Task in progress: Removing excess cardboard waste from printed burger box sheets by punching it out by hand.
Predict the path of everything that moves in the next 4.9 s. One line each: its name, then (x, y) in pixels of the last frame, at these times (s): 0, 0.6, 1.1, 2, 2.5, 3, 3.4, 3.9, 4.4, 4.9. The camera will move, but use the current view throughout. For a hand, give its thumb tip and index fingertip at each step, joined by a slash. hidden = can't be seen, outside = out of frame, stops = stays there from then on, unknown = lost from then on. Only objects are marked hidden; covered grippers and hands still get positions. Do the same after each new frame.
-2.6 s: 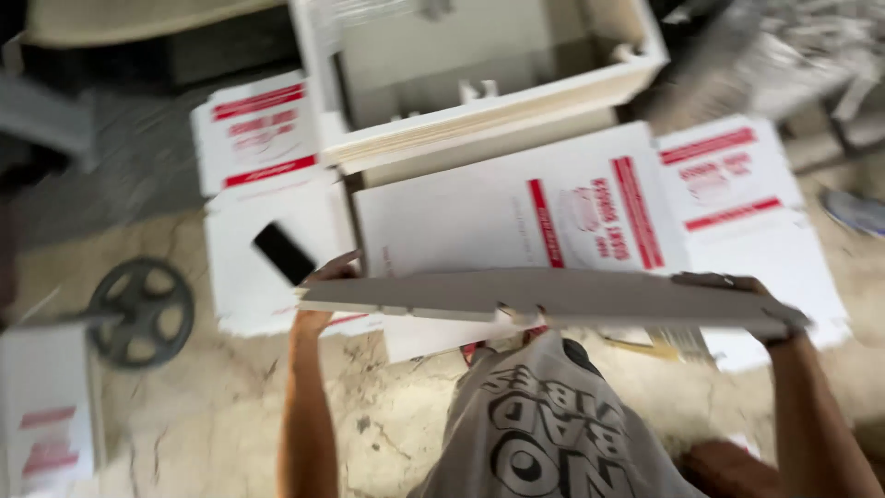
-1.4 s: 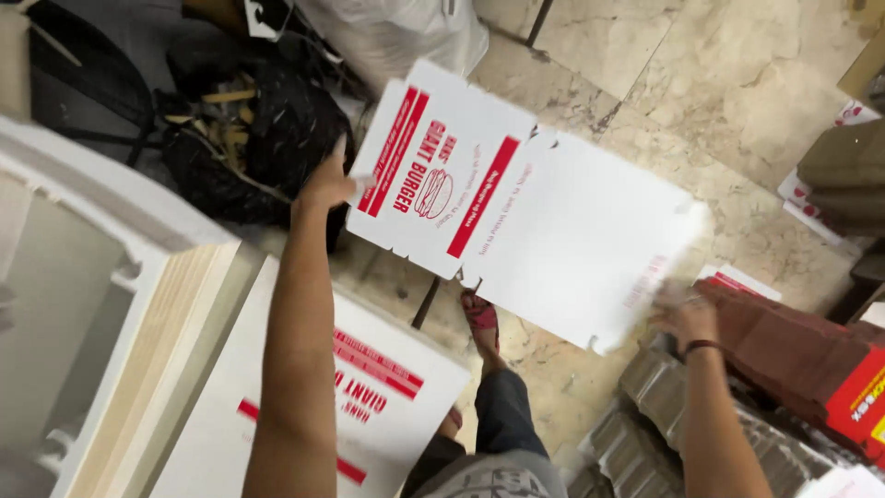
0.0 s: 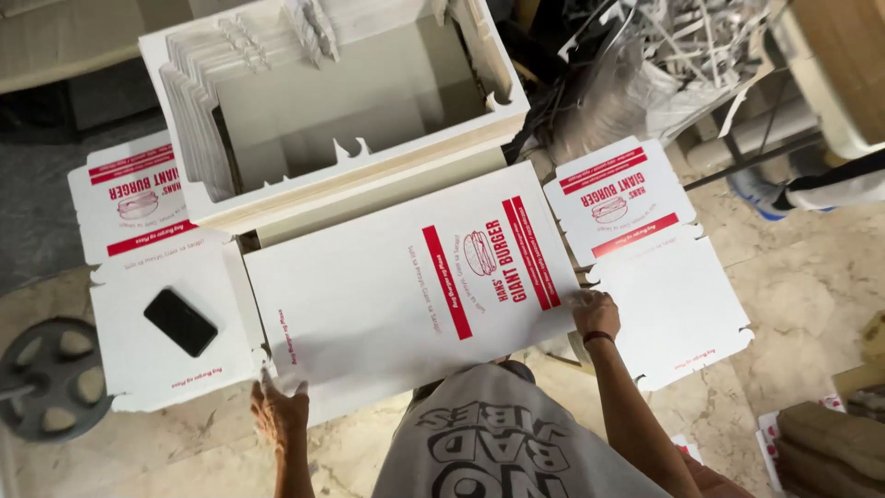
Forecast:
bundle of printed burger box sheets: (412, 288) (419, 290) (409, 288) (425, 289) (429, 288) (415, 283) (421, 291) (419, 312) (420, 321) (414, 312)
left hand: (306, 383)/(267, 373) (317, 378)/(282, 376) (333, 398)/(286, 386) (332, 411)/(304, 408) (415, 373)/(435, 359) (380, 363)/(384, 357) (393, 370)/(399, 363) (291, 428)/(266, 432) (300, 460)/(288, 442) (514, 336)/(475, 291)
right hand: (575, 300)/(582, 297) (565, 280)/(580, 279) (576, 287)/(585, 275) (569, 282)/(577, 284) (564, 261)/(568, 266) (614, 278)/(598, 287) (607, 325)/(577, 334) (547, 361)/(554, 356) (580, 343)/(573, 337) (564, 349)/(577, 338)

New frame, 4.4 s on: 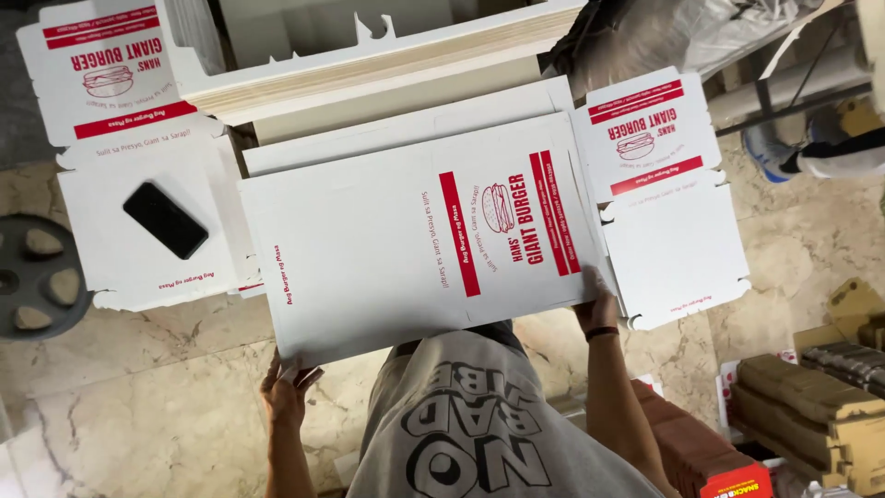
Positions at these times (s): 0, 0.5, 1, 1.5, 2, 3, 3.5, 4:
bundle of printed burger box sheets: (426, 238) (431, 223) (463, 229) (430, 224) (406, 232) (414, 249) (415, 234) (418, 233)
left hand: (298, 363)/(284, 345) (531, 256)/(494, 207) (562, 244)/(523, 193) (500, 153)/(489, 122) (463, 145)/(463, 128) (482, 157)/(479, 145) (430, 207)/(416, 165) (426, 327)/(462, 291)
right hand: (591, 271)/(585, 265) (576, 274)/(588, 267) (574, 304)/(575, 319) (598, 277)/(596, 275) (574, 261)/(581, 267) (507, 155)/(541, 161) (589, 142)/(596, 142) (466, 304)/(480, 318)

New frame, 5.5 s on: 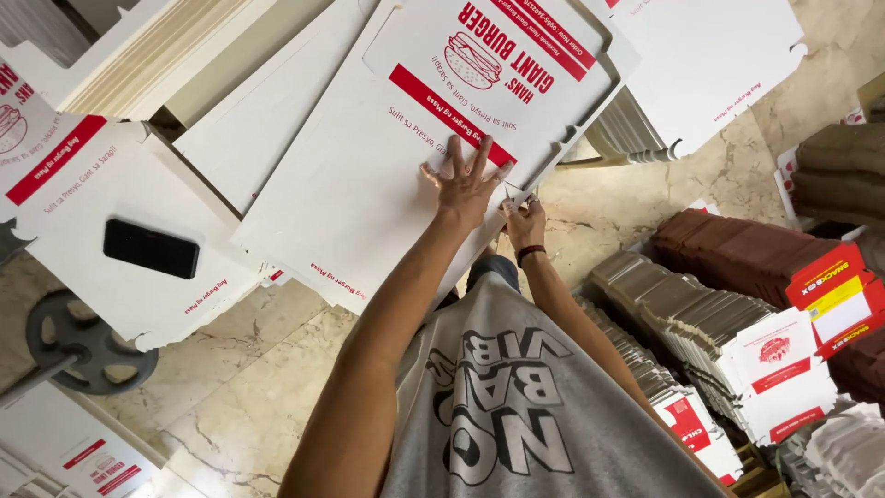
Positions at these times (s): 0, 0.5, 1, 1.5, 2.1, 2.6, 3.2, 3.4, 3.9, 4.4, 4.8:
bundle of printed burger box sheets: (429, 138) (420, 142) (428, 142) (435, 142) (430, 144) (425, 145) (423, 174) (425, 161) (422, 154) stops
left hand: (461, 204)/(508, 167) (479, 199)/(493, 139) (471, 221)/(484, 162) (460, 224)/(471, 157) (459, 218)/(473, 160) (479, 203)/(468, 161) (393, 311)/(395, 261) (393, 308)/(395, 259) (396, 317)/(392, 263) stops
right hand: (504, 198)/(517, 192) (504, 200)/(514, 228) (499, 213)/(516, 235) (485, 220)/(500, 215) (488, 199)/(498, 224) (494, 209)/(508, 228) (521, 234)/(499, 234) (551, 200)/(534, 199) (553, 166)/(565, 168) (566, 146)/(578, 139) (592, 146)/(602, 131)

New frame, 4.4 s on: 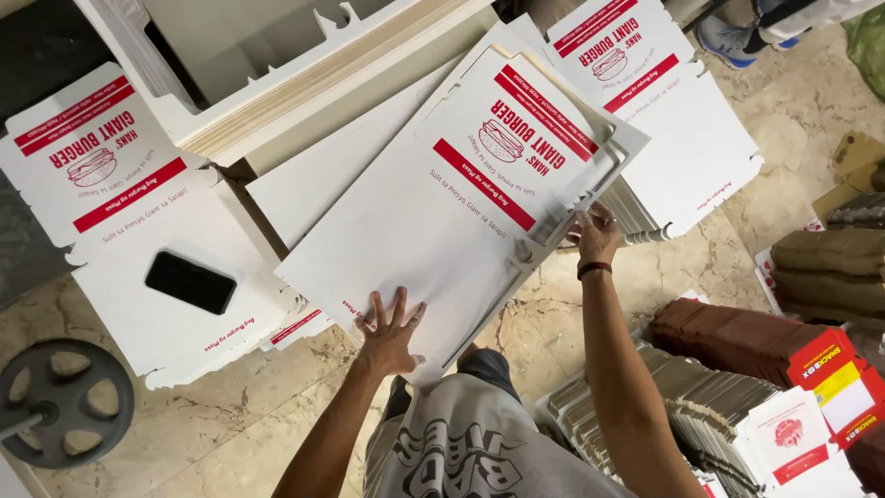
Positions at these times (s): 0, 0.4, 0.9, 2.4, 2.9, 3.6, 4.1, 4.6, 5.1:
bundle of printed burger box sheets: (460, 205) (462, 205) (463, 201) (461, 220) (455, 219) (467, 203) (463, 207) (470, 240) (379, 187)
left hand: (422, 359)/(422, 306) (424, 359)/(422, 304) (426, 358)/(423, 303) (410, 355)/(427, 297) (397, 345)/(428, 295) (410, 316)/(418, 276) (431, 133)/(400, 118) (429, 192)/(419, 195) (197, 276)/(191, 250)
right hand: (582, 209)/(591, 205) (605, 209)/(613, 197) (612, 209)/(620, 206) (423, 381)/(437, 393) (420, 367)/(426, 382) (425, 379)/(428, 388) (484, 325)/(479, 297) (491, 324)/(484, 324) (545, 205)/(548, 184)

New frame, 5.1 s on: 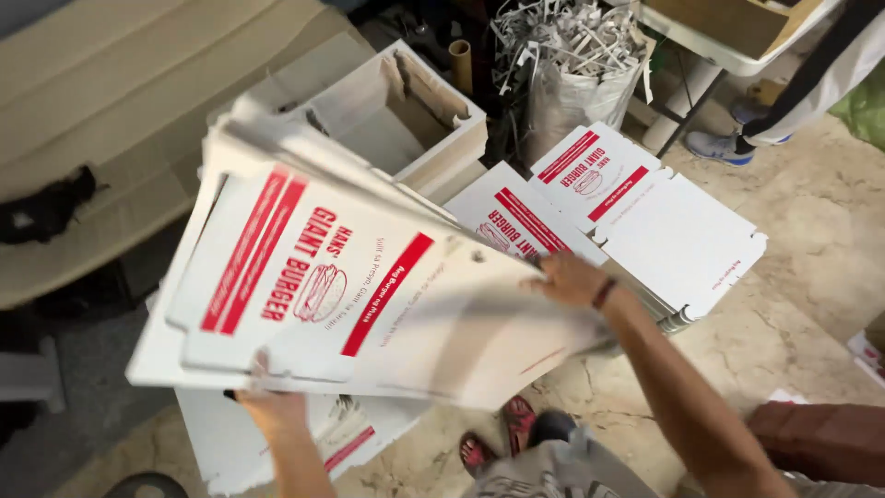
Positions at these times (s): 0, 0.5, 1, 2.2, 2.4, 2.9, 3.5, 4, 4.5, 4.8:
bundle of printed burger box sheets: (387, 284) (465, 315) (451, 305) (452, 315) (448, 307) (452, 296) (459, 287) (461, 280) (463, 284) (452, 303)
left hand: (257, 358)/(256, 341) (430, 424)/(415, 422) (428, 414)/(428, 429) (549, 264)/(541, 231) (557, 263)/(545, 230) (577, 282)/(568, 246) (583, 289)/(561, 248) (574, 284)/(559, 243) (562, 286)/(556, 243) (566, 289)/(557, 256)
right hand: (518, 284)/(527, 271) (454, 236)/(444, 237) (552, 237)/(552, 219) (550, 214)/(572, 214) (567, 246)/(583, 250) (585, 248)/(608, 260) (597, 297)/(598, 314) (596, 275)/(595, 293) (588, 278)/(598, 295) (595, 280)/(604, 297)

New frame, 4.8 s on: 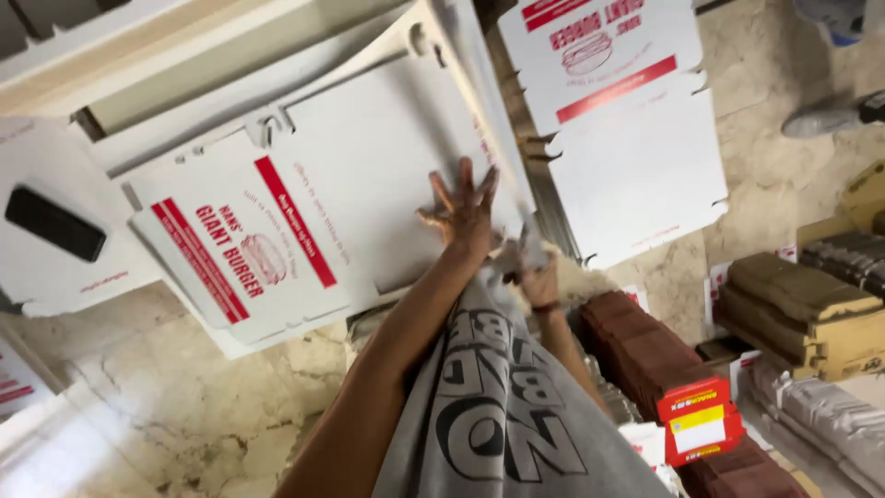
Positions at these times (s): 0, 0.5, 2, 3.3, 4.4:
bundle of printed burger box sheets: (332, 205) (346, 192) (347, 195) (343, 203) (369, 205)
white cardboard offcut frame: hidden hidden (361, 207) (342, 208) (273, 223)
left hand: (480, 229)/(491, 181) (360, 280)/(357, 225) (347, 267)/(365, 229) (225, 301)/(231, 303) (15, 324)/(14, 321)
right hand: (512, 244)/(513, 261) (423, 271)/(425, 272) (372, 285)/(373, 290) (514, 132)/(525, 127) (515, 26)/(522, 29)

